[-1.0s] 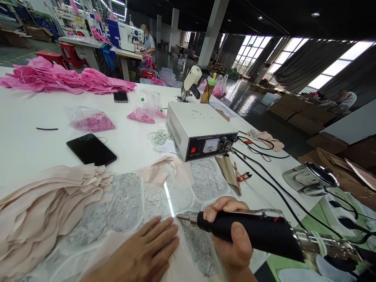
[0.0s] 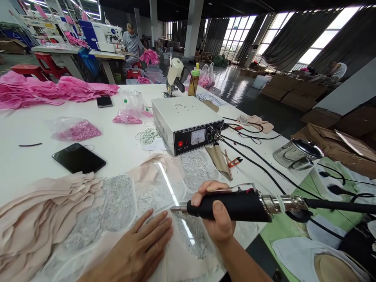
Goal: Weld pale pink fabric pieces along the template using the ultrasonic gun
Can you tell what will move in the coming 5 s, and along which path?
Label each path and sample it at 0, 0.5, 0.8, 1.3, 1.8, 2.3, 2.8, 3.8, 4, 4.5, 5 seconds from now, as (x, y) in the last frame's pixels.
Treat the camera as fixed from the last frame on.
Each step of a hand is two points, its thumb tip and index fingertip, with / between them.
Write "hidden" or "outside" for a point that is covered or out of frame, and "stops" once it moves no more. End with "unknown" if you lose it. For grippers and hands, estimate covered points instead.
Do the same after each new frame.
black handheld ultrasonic welding gun: (232, 206) (231, 205) (242, 211) (240, 211) (252, 213) (258, 221) (253, 221) (287, 248) (279, 243) (267, 238) outside
left hand: (158, 244)/(177, 232) (164, 251)/(178, 234) (164, 251)/(178, 234) (163, 250)/(180, 235) (163, 249)/(180, 235) (164, 248)/(182, 237) (165, 248)/(182, 234) (165, 265)/(182, 240) (166, 264)/(182, 241) (166, 264)/(181, 240) (159, 254)/(177, 234)
right hand: (215, 200)/(208, 193) (214, 199)/(208, 193) (229, 206)/(217, 196) (227, 211)/(214, 201) (236, 210)/(224, 201) (244, 220)/(229, 208) (237, 221)/(225, 209) (274, 250)/(252, 229) (263, 245)/(244, 225) (242, 238)/(232, 225) outside/(275, 254)

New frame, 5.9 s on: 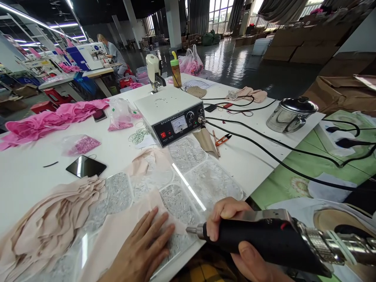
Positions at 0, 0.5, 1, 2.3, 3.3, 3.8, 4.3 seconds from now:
black handheld ultrasonic welding gun: (264, 239) (203, 189) (195, 184) (194, 187) (195, 185) stops
left hand: (165, 246)/(176, 226) (164, 246)/(176, 229) (168, 241)/(179, 225) (176, 237)/(181, 218) (170, 237)/(180, 228) (173, 234)/(179, 230) (176, 223)/(175, 232)
right hand: (245, 244)/(227, 218) (183, 193)/(182, 179) (172, 189)/(178, 177) (172, 190)/(176, 179) (172, 186)/(179, 177) (173, 185)/(183, 177) (173, 185)/(182, 177)

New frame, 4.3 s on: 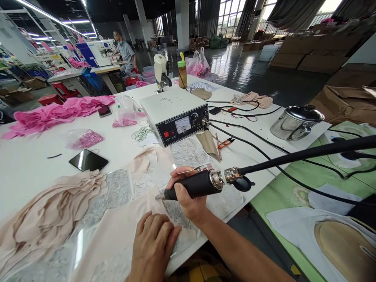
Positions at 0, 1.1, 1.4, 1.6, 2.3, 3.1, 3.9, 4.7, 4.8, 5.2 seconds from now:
black handheld ultrasonic welding gun: (197, 185) (197, 186) (196, 186) (196, 186) (215, 195) (207, 198) (224, 202) (222, 202) (221, 203) (223, 206)
left hand: (174, 223)/(173, 232) (173, 226)/(168, 219) (172, 226)/(168, 218) (173, 228)/(168, 220) (178, 228)/(172, 220) (175, 229)/(171, 221) (174, 225)/(168, 219) stops
right hand: (175, 184)/(184, 177) (174, 186)/(180, 177) (175, 186)/(176, 176) (176, 186)/(176, 175) (209, 194)/(199, 187) (192, 199)/(188, 191) (205, 205)/(199, 195) (204, 207)/(198, 195) (200, 207)/(197, 195) (203, 209)/(199, 198)

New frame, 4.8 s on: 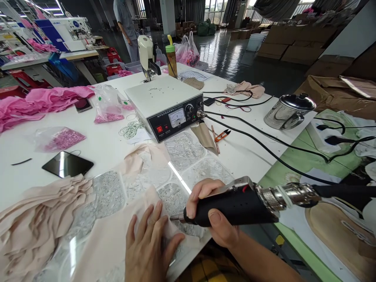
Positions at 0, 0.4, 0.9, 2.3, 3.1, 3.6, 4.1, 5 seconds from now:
black handheld ultrasonic welding gun: (232, 207) (236, 210) (238, 216) (281, 246) (266, 242) (261, 243) (291, 262) (253, 206)
pale pink fabric piece: (122, 230) (122, 230) (122, 230) (122, 230) (122, 230) (122, 230) (122, 230) (86, 264)
left hand: (175, 228)/(167, 220) (175, 229)/(168, 221) (174, 229)/(167, 222) (177, 229)/(168, 220) (181, 234)/(168, 221) (180, 233)/(168, 221) (172, 230)/(168, 221) (50, 278)/(57, 278)
right hand: (209, 213)/(203, 199) (213, 216)/(206, 202) (214, 224)/(207, 209) (257, 255)/(240, 232) (247, 252)/(229, 228) (236, 247)/(224, 227) (269, 262)/(246, 237) (254, 197)/(243, 191)

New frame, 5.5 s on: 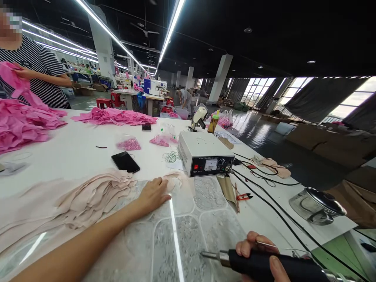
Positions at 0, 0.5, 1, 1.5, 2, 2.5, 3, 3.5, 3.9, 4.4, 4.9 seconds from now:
black handheld ultrasonic welding gun: (271, 267) (285, 280) outside outside outside outside outside (250, 222) (249, 212) (260, 232) (263, 243)
pale pink fabric piece: (173, 183) (171, 207) (178, 192) (165, 224) (165, 217) (158, 216) (177, 215) (169, 249) (168, 253) (162, 249) (169, 251)
thin rubber band: hidden hidden hidden (195, 214) (201, 214) (201, 214) (201, 214) (201, 214) (201, 214) (187, 204) hidden
left hand: (170, 193)/(167, 185) (164, 209)/(175, 218) (184, 175)/(177, 182) (183, 208)/(165, 210) (168, 227)/(169, 211) (168, 200)/(160, 209) (184, 221)/(176, 231) (176, 242)/(186, 241) (176, 237)/(187, 243) (186, 203)/(182, 202) (181, 215)/(176, 223)
right hand: (274, 256)/(258, 243) (286, 264)/(267, 250) (302, 277)/(280, 259) (301, 278)/(279, 260) (302, 280)/(281, 260) (298, 278)/(279, 258) (301, 277)/(280, 257) (239, 210)/(235, 205) (236, 199)/(240, 197) (250, 218)/(248, 212) (251, 227)/(247, 218)

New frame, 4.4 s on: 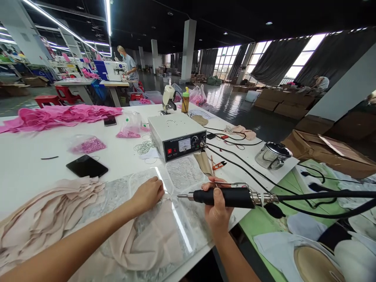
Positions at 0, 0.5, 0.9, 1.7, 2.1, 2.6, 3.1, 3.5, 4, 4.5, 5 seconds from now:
black handheld ultrasonic welding gun: (224, 197) (227, 205) (230, 197) (233, 199) (227, 191) (222, 188) (218, 187) (215, 186) (216, 186) (217, 185) (222, 186)
pale pink fabric piece: (146, 241) (153, 240) (151, 248) (159, 243) (160, 235) (161, 232) stops
thin rubber band: (162, 193) hidden hidden (150, 160) stops
left hand: (164, 191)/(160, 191) (158, 205)/(155, 213) (156, 223)/(165, 215) (157, 221)/(177, 210) (156, 225)/(175, 206) (154, 228)/(174, 208) (156, 229)/(175, 209) (155, 229)/(176, 208) stops
right hand: (216, 187)/(214, 182) (216, 195)/(214, 188) (217, 186)/(219, 181) (228, 189)/(224, 182) (222, 183)/(218, 178) (218, 180)/(214, 175) (215, 180)/(210, 175) (211, 180)/(207, 174) (213, 180)/(209, 174) (214, 178)/(210, 172) (220, 179)/(215, 174)

